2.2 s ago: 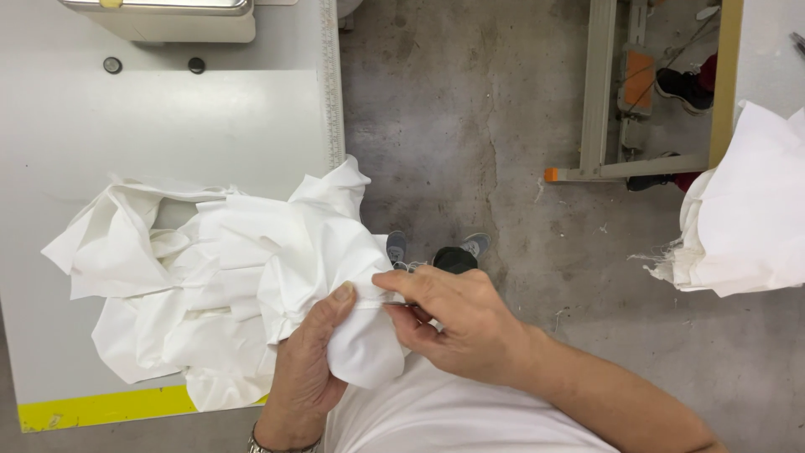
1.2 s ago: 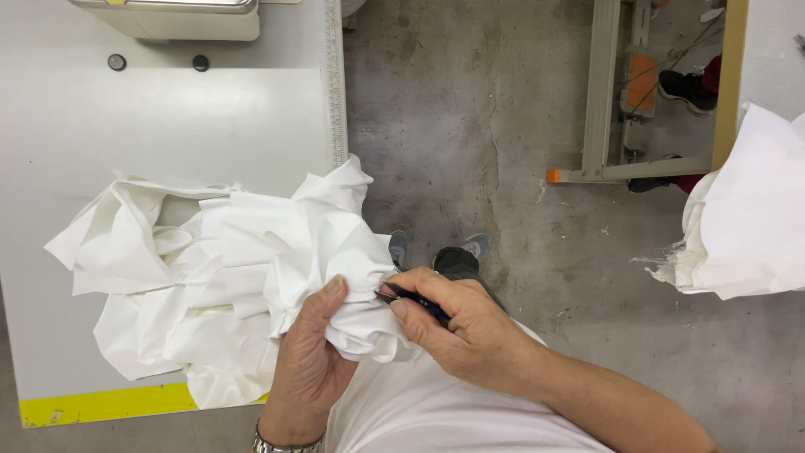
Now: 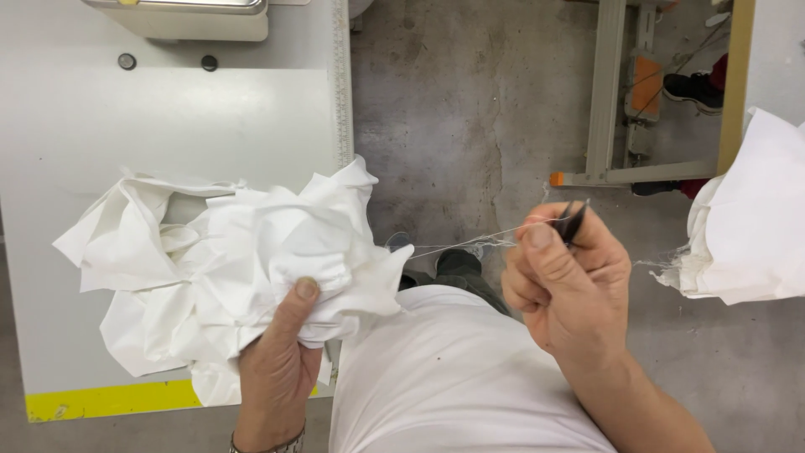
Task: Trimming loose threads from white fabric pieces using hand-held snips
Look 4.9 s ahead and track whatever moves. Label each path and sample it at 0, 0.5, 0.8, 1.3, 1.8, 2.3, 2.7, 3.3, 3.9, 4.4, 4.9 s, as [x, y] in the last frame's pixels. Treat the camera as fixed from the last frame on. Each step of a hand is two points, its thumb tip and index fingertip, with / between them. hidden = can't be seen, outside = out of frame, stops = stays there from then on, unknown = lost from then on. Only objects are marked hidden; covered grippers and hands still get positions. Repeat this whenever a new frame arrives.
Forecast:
dark blue thread snips: [567, 226] [436, 300] [415, 298] [416, 293] [422, 287] [504, 223] [413, 307] [418, 260] [403, 318] [404, 314] [425, 293]
left hand: [310, 284]/[269, 241] [331, 284]/[294, 238] [343, 284]/[320, 244] [345, 283]/[329, 249] [372, 285]/[359, 252] [346, 300]/[315, 250] [353, 298]/[318, 246] [323, 288]/[326, 258] [332, 313]/[304, 262] [334, 318]/[331, 267] [338, 307]/[340, 277]
right hand: [530, 235]/[520, 235] [417, 304]/[403, 287] [394, 305]/[377, 287] [395, 299]/[379, 289] [399, 288]/[395, 294] [478, 241]/[474, 242] [393, 307]/[378, 288] [411, 275]/[414, 278] [381, 296]/[386, 340] [382, 287]/[393, 331] [404, 265]/[432, 313]

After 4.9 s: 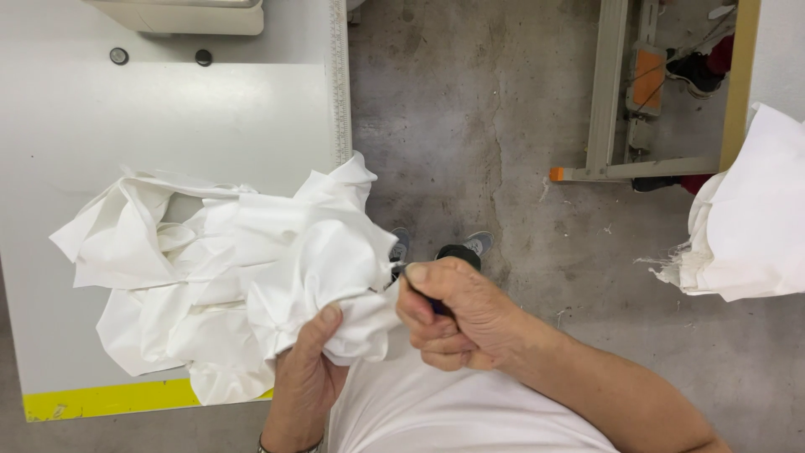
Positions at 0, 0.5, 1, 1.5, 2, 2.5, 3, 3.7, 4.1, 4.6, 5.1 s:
dark blue thread snips: [425, 294] [358, 288] [380, 226] [362, 293] [374, 285] [420, 277] [538, 242] hidden hidden [674, 222] [624, 286]
crumpled white fabric garment: [241, 274] [242, 281] [220, 278] [222, 272] [222, 271] [233, 277] [240, 282] [260, 280] [302, 242] [340, 263] [334, 266]
left hand: [337, 307]/[339, 276] [289, 335]/[241, 282] [247, 285]/[278, 258] [269, 284]/[309, 252] [274, 284]/[315, 252] [333, 269]/[313, 229] [341, 259]/[306, 213] [413, 274]/[426, 226] [489, 284]/[439, 174] [485, 213]/[490, 214] [497, 238]/[487, 259]
right hand: [403, 266]/[432, 315] [344, 313]/[317, 281] [362, 237]/[353, 235] [338, 267]/[338, 312] [347, 258]/[363, 296] [381, 285]/[416, 302] [514, 241]/[507, 274] [454, 258]/[432, 250] [554, 225]/[565, 256] [612, 240]/[613, 227] [588, 261]/[592, 251]

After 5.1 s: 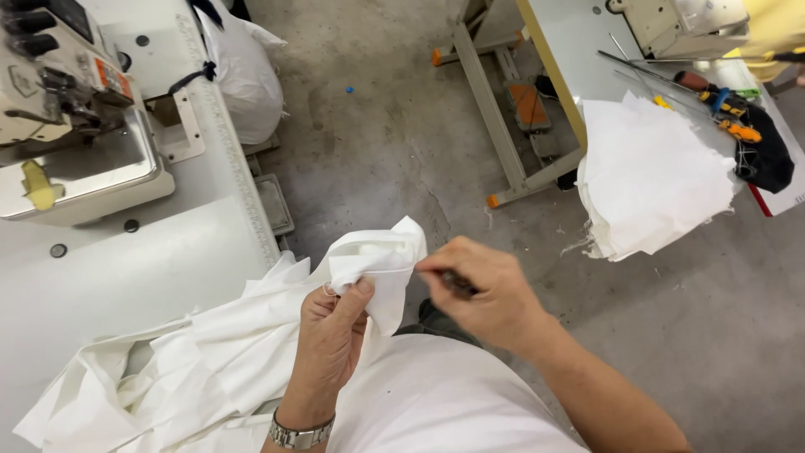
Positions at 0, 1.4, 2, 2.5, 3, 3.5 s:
dark blue thread snips: [455, 282] [406, 306] [413, 309] [448, 291] [447, 272] [470, 323]
left hand: [367, 282]/[362, 302] [380, 299]/[388, 313] [373, 306]/[374, 331] [369, 305]/[375, 326] [363, 307]/[344, 345] [367, 294]/[339, 322]
right hand: [426, 274]/[421, 266] [402, 298]/[396, 289] [398, 298]/[394, 292] [415, 298]/[416, 300] [417, 289]/[421, 301] [440, 361]/[426, 381]

